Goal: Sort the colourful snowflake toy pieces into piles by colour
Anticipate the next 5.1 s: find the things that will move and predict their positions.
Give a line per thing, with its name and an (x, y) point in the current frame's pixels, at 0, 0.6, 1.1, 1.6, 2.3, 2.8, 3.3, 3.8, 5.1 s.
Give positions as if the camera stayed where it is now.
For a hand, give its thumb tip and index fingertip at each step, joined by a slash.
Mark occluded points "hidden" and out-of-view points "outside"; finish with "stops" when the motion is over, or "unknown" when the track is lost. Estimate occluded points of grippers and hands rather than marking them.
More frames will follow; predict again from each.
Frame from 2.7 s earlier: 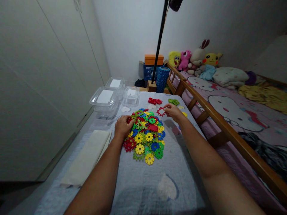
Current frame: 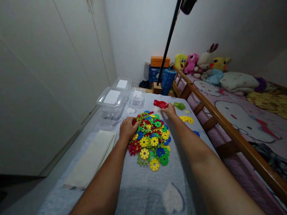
green snowflake disc: (158, 124) (158, 124) (158, 124) (157, 124) (167, 126) (160, 127) (185, 136) (208, 160) hidden
right hand: (162, 110)/(165, 107) (163, 109)/(164, 107) (166, 112)/(165, 110) (157, 128)/(158, 124) (169, 129)/(169, 129) (159, 130)/(158, 126) (188, 137)/(188, 137) (210, 158)/(208, 158) (159, 124)/(161, 123)

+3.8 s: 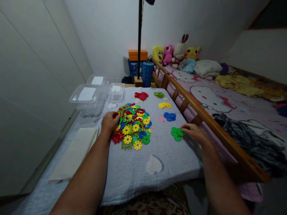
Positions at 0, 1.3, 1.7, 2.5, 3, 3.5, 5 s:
red toothed ring piece: (140, 112) (142, 110) (142, 100) (141, 96) (143, 94) stops
yellow snowflake disc: hidden hidden (140, 114) (140, 114) (140, 114) (140, 114) (166, 104)
right hand: (181, 130)/(181, 131) (140, 113)/(143, 112) (140, 103)/(143, 101) (141, 99)/(140, 97) (141, 111)/(141, 111) (143, 114)/(142, 112) (168, 106)/(167, 103)

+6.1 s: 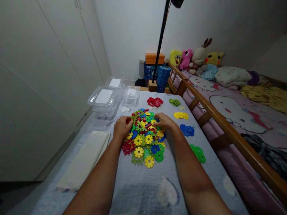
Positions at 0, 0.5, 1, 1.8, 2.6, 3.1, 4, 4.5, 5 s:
yellow snowflake disc: (154, 122) (160, 116) (177, 115) (174, 114) (174, 114) hidden hidden hidden hidden
green snowflake disc: hidden (154, 121) (154, 121) (154, 121) (154, 121) (170, 120) (198, 153) hidden hidden
right hand: (154, 125)/(154, 120) (162, 116)/(162, 116) (180, 116)/(178, 116) (175, 115)/(173, 114) (156, 121)/(157, 120) (171, 120)/(171, 119) (199, 151)/(197, 150) (175, 143)/(174, 141) (153, 145)/(152, 133)

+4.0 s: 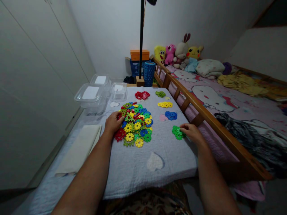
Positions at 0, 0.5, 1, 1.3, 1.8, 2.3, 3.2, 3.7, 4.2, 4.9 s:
olive green toothed frame piece: hidden hidden (143, 122) (145, 120) (151, 104) (158, 95) stops
right hand: (180, 129)/(179, 130) (160, 125)/(159, 125) (142, 130)/(140, 121) (145, 127)/(143, 119) (152, 108)/(152, 102) (160, 98)/(160, 96) (158, 99)/(157, 97) (158, 99)/(158, 96) (143, 109)/(142, 110) (139, 106)/(137, 105)

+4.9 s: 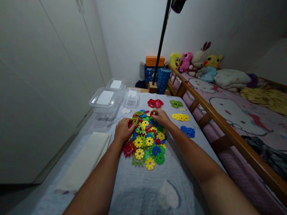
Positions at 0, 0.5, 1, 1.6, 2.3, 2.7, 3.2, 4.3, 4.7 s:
small red toy piece: (152, 114) (162, 106) (161, 105) hidden hidden hidden hidden hidden hidden
red stick piece: (147, 112) (147, 112) (147, 112) (146, 112) (146, 112) (155, 107) (162, 104) hidden hidden
right hand: (152, 116)/(150, 115) (164, 109)/(163, 106) (161, 107)/(160, 105) (146, 113)/(141, 111) (149, 115)/(145, 114) (156, 109)/(154, 108) (164, 105)/(162, 104) (141, 116)/(138, 112) (141, 114)/(138, 113)

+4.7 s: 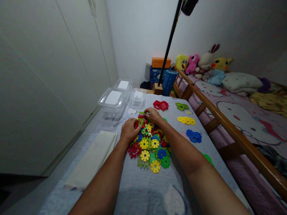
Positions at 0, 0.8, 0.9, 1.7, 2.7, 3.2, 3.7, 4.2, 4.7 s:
olive green toothed piece: (143, 113) (182, 108) (182, 108) hidden hidden hidden hidden hidden hidden
green snowflake disc: hidden (164, 120) (164, 120) (164, 120) (181, 125) (207, 161) (208, 161) hidden hidden
small round red piece: (164, 145) (164, 145) (164, 145) (164, 145) (164, 145) (164, 145) (164, 145) (164, 142) (169, 127)
right hand: (146, 115)/(143, 114) (182, 108)/(183, 106) (182, 108)/(184, 106) (173, 109)/(173, 107) (182, 126)/(182, 125) (207, 157)/(205, 155) (203, 157)/(200, 155) (163, 145)/(163, 143) (169, 128)/(170, 126)

